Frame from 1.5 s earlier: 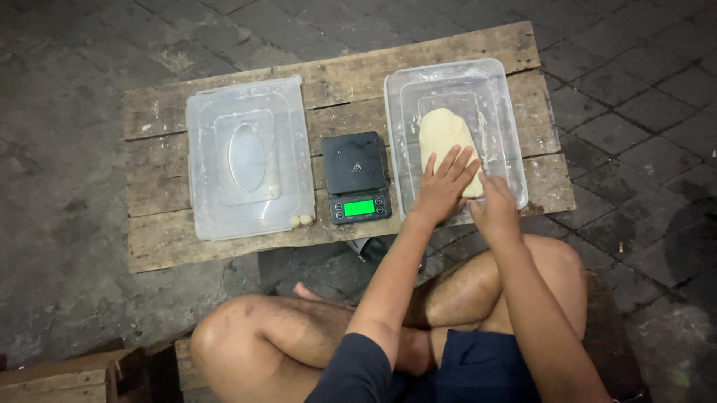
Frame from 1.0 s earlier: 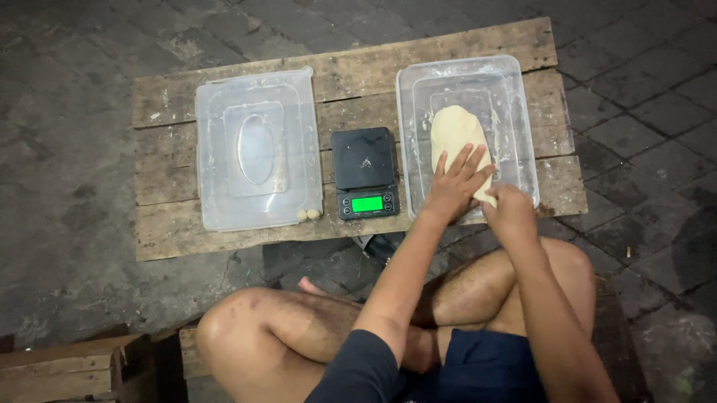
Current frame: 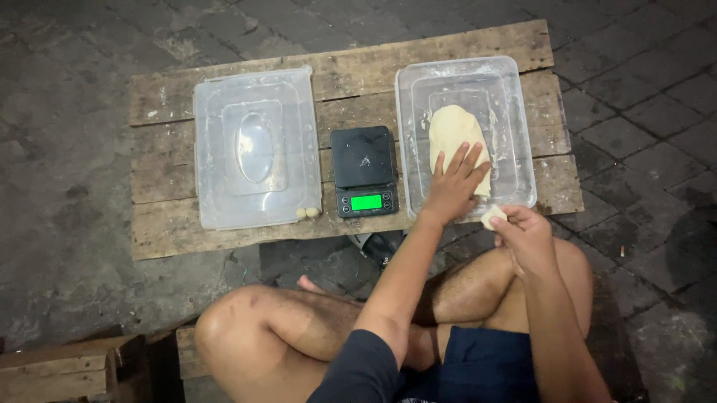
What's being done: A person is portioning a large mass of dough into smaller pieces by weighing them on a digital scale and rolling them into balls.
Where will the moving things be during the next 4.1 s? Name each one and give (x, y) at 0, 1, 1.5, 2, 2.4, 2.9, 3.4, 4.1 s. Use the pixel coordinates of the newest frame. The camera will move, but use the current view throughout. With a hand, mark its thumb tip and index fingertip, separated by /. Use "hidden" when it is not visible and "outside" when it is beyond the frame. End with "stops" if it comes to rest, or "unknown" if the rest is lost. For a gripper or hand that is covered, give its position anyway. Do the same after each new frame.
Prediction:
small dough piece: (493, 217) (409, 223) (415, 229) (353, 186) (355, 185) (362, 155) (366, 162) (369, 156)
left hand: (475, 199)/(490, 163) (411, 227)/(405, 220) (423, 234)/(421, 224) (355, 186)/(356, 183) (357, 183)/(341, 174) (365, 158)/(353, 154) (363, 158)/(355, 156) (341, 166)/(340, 170)
right hand: (491, 218)/(498, 205) (413, 237)/(418, 224) (420, 233)/(421, 228) (480, 165)/(480, 174) (467, 171)/(493, 158) (470, 168)/(493, 151) (487, 152)/(498, 145) (490, 156)/(502, 148)

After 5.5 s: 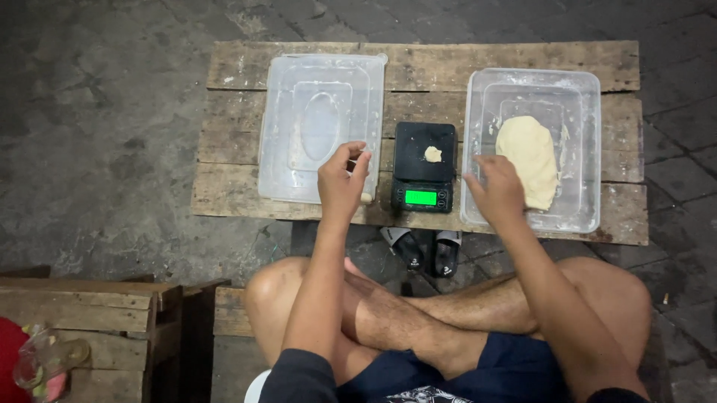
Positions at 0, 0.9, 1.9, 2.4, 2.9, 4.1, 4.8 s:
small dough piece: (432, 154) (442, 189) (434, 193) (418, 171) (430, 158) stops
left hand: (367, 155)/(365, 147) (446, 192)/(447, 183) (444, 195)/(443, 192) (424, 175)/(410, 173) (422, 156)/(420, 158) (371, 170)/(370, 176) (360, 155)/(366, 162)
right hand: (464, 176)/(476, 160) (450, 195)/(450, 177) (487, 218)/(486, 209) (535, 181)/(551, 184) (544, 175)/(546, 179) (557, 175)/(561, 179) (538, 180)/(549, 180)

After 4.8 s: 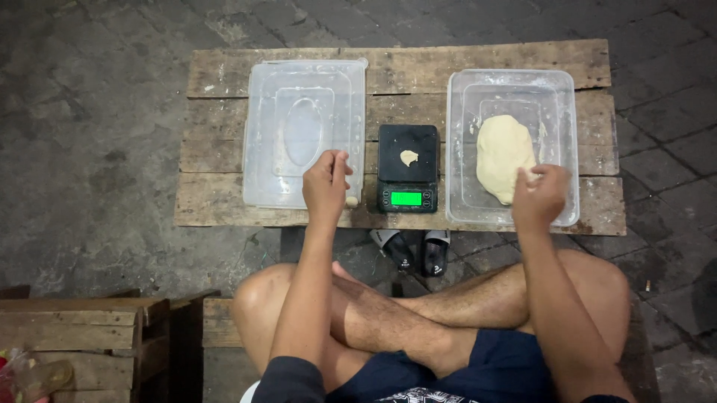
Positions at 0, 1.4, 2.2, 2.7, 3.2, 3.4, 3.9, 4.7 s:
small dough piece: (409, 158) hidden hidden hidden hidden hidden hidden (312, 179)
left hand: (342, 156)/(349, 163) (435, 233)/(469, 203) (432, 225)/(460, 208) (436, 249)/(460, 207) (449, 227)/(471, 217) (446, 225)/(470, 219) (441, 237)/(463, 214) (325, 177)/(323, 176)
right hand: (519, 174)/(529, 173) (473, 256)/(495, 201) (470, 251)/(487, 195) (439, 306)/(443, 236) (459, 266)/(484, 207) (451, 280)/(468, 223) (462, 251)/(484, 199) (458, 235)/(474, 196)

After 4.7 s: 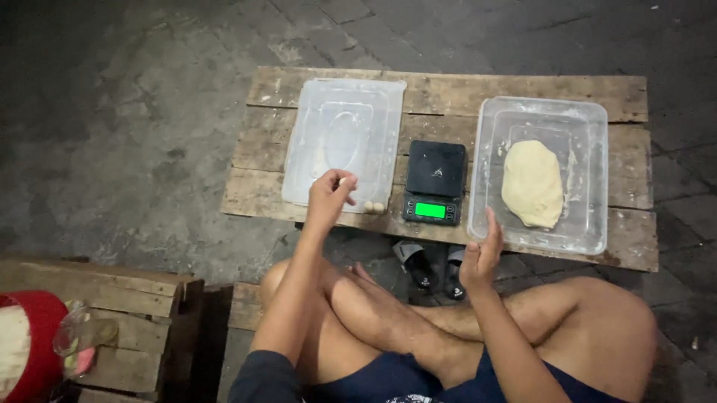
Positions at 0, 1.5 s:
small dough piece: (345, 181) (366, 205)
left hand: (356, 182)/(355, 181) (364, 213)/(365, 206)

